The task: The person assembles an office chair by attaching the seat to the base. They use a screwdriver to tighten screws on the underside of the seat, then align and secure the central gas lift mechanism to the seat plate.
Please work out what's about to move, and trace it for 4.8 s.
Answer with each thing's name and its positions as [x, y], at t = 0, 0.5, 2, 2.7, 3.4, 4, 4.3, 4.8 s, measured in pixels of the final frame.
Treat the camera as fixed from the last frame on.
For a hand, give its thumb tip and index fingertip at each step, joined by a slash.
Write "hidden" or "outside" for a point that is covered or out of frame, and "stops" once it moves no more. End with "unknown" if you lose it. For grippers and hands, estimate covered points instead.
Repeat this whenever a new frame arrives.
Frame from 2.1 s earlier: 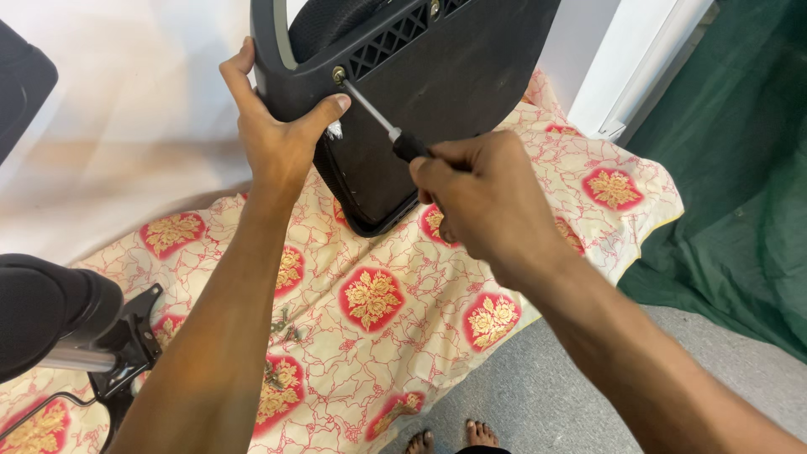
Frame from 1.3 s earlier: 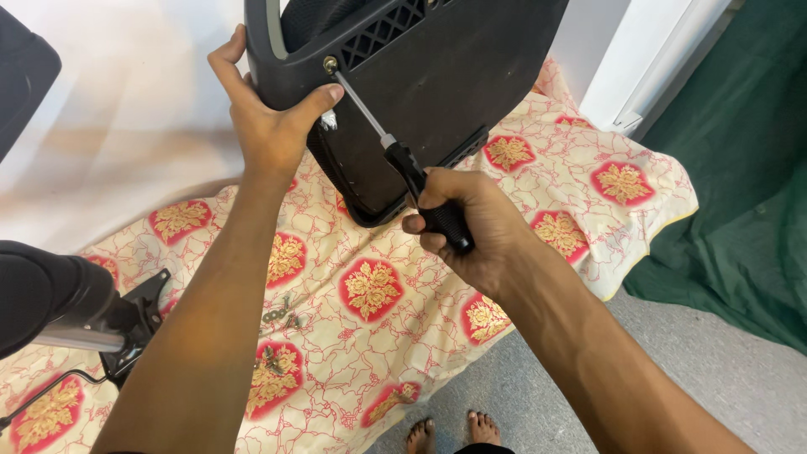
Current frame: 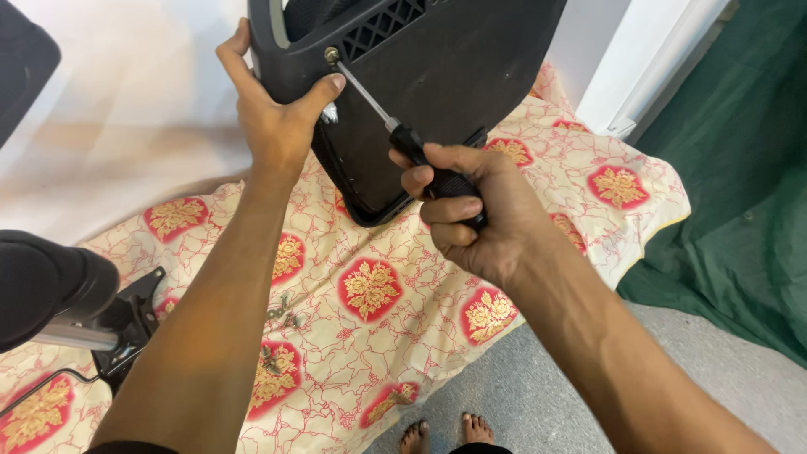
black-handled screwdriver: [407, 143] [413, 139] [416, 133] [402, 132] [412, 131] [422, 150] [468, 159] [535, 123]
black chair seat with armrests: [426, 68] [424, 65] [428, 69] [424, 67] [423, 64] [430, 58] [439, 56] [461, 44]
left hand: [335, 84]/[247, 29] [335, 85]/[248, 37] [336, 82]/[246, 31] [329, 83]/[241, 37] [323, 87]/[230, 28] [325, 72]/[224, 6] [336, 58]/outside [375, 39]/outside
right hand: [431, 148]/[403, 157] [440, 189]/[450, 155] [447, 167]/[439, 143] [420, 171]/[429, 135] [447, 130]/[421, 153] [458, 164]/[426, 175] [490, 170]/[481, 179] [548, 163]/[535, 151]

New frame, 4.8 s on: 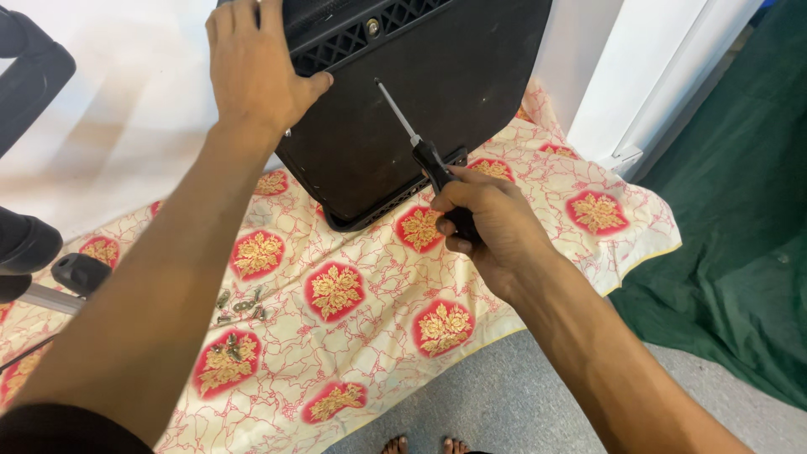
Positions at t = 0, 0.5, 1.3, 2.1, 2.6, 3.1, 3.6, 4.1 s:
black-handled screwdriver: [429, 160] [398, 99] [363, 102] [357, 102] [373, 111] [365, 107] [368, 115] [388, 103]
black chair seat with armrests: [403, 86] [392, 92] stops
left hand: [326, 78]/outside [344, 77]/outside [341, 77]/[311, 5] [344, 77]/[302, 20] [344, 81]/[305, 14] [340, 81]/outside [340, 81]/outside [348, 72]/[313, 11]
right hand: [438, 197]/[432, 185] [417, 135]/[413, 123] [409, 135]/[413, 117] [405, 135]/[411, 131] [438, 118]/[415, 134] [413, 121]/[432, 148] [428, 133]/[433, 141] [435, 109]/[441, 117]

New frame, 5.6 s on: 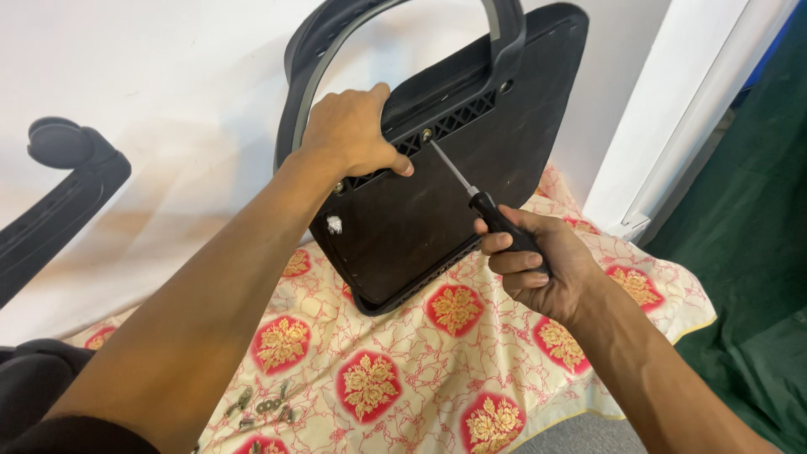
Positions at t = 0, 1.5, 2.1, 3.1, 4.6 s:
black-handled screwdriver: [485, 208] [524, 259] [539, 262] stops
black chair seat with armrests: [439, 177] [455, 158] [448, 201] [393, 185] [369, 262]
left hand: [405, 176]/[376, 118] [413, 180]/[370, 115] [414, 189]/[370, 155] [303, 192]/[273, 179] [232, 330]/[238, 357]
right hand: [505, 204]/[486, 224] [512, 290]/[529, 283] [457, 268]/[459, 267] [487, 204]/[485, 199] [464, 201]/[460, 193]

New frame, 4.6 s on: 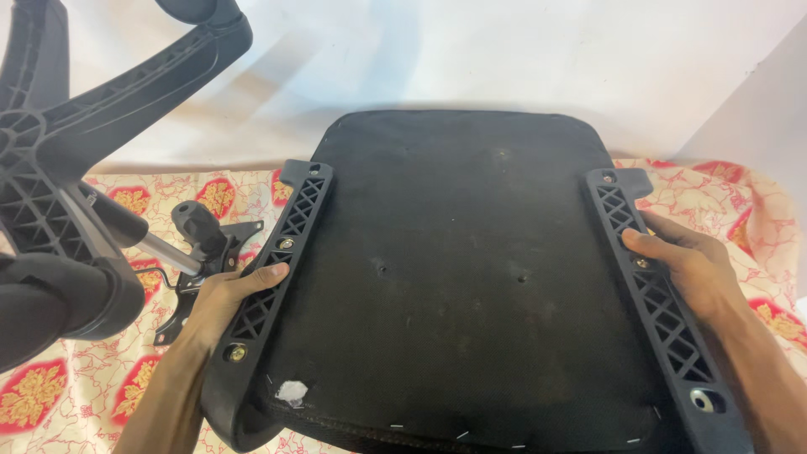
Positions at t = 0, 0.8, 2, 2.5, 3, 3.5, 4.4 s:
black-handled screwdriver: [698, 374] [698, 374] [698, 374] [698, 374] [698, 374] [698, 374] outside
black chair seat with armrests: [454, 259] [446, 273] [463, 280] [474, 278] [507, 281] [546, 303] [536, 303]
left hand: [279, 269]/[282, 290] [277, 289]/[296, 299] outside outside/[596, 439] outside [733, 374]/[670, 266] [728, 325]/[635, 248]
right hand: [630, 237]/[631, 214] [628, 249]/[615, 232] [642, 318]/[615, 308] [664, 327]/[633, 304] [663, 319]/[638, 298] [687, 308]/[635, 305] [778, 310]/[788, 280]

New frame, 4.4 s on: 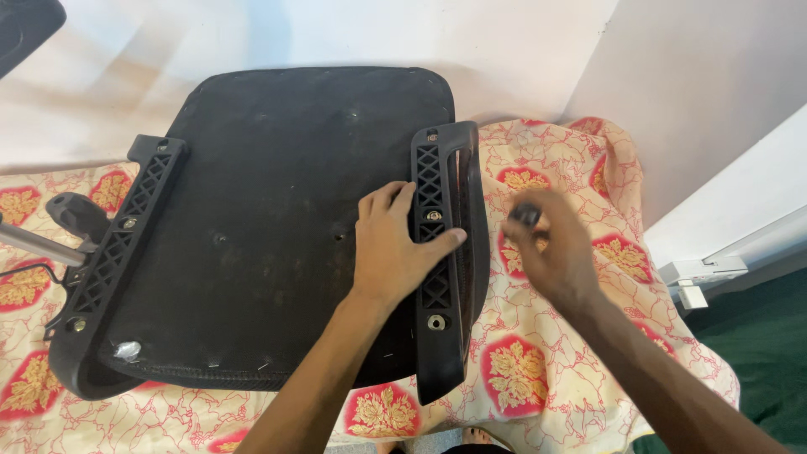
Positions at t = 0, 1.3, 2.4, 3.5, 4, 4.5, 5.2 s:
black-handled screwdriver: [526, 217] [459, 134] [442, 107] [437, 137] [456, 145] [438, 144] [445, 140]
left hand: [461, 238]/[409, 185] [443, 227]/[429, 204] [430, 238]/[441, 214] [444, 213]/[447, 211] [459, 220]/[447, 211] [448, 225]/[441, 224] [443, 237]/[433, 227]
right hand: [509, 227]/[515, 204] [459, 76]/[474, 25] [425, 137]/[456, 45] [422, 158]/[435, 98] [415, 148]/[453, 104] [442, 168]/[419, 84] [415, 139]/[448, 84]

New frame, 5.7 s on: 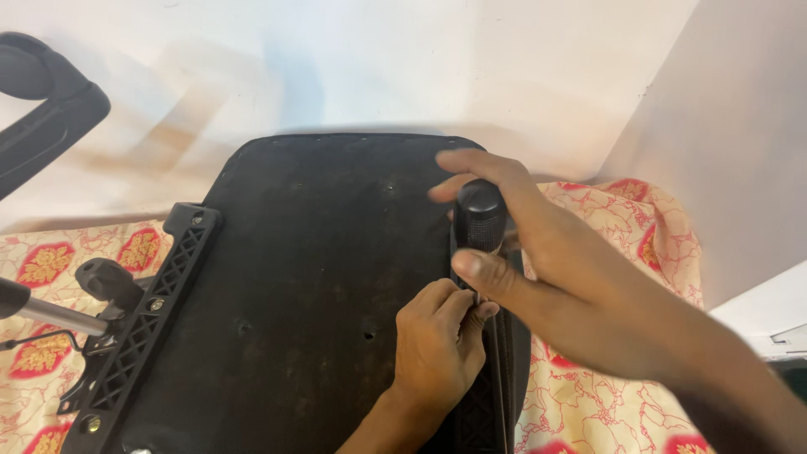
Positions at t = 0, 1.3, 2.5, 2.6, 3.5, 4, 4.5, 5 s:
black-handled screwdriver: [478, 240] [494, 235] [508, 254] [502, 250] [498, 243] [474, 265] [470, 266] [496, 255]
left hand: [494, 300]/[476, 308] [491, 315]/[479, 308] [499, 328]/[485, 312] [494, 317]/[486, 309] [495, 326]/[480, 310] [491, 321]/[479, 320] [493, 327]/[485, 324] [492, 330]/[483, 319]
right hand: [454, 257]/[445, 168] [459, 259]/[501, 184] [453, 256]/[500, 194] [446, 253]/[495, 186] [456, 251]/[469, 193] [495, 284]/[440, 223] [484, 288]/[439, 220] [485, 283]/[486, 201]

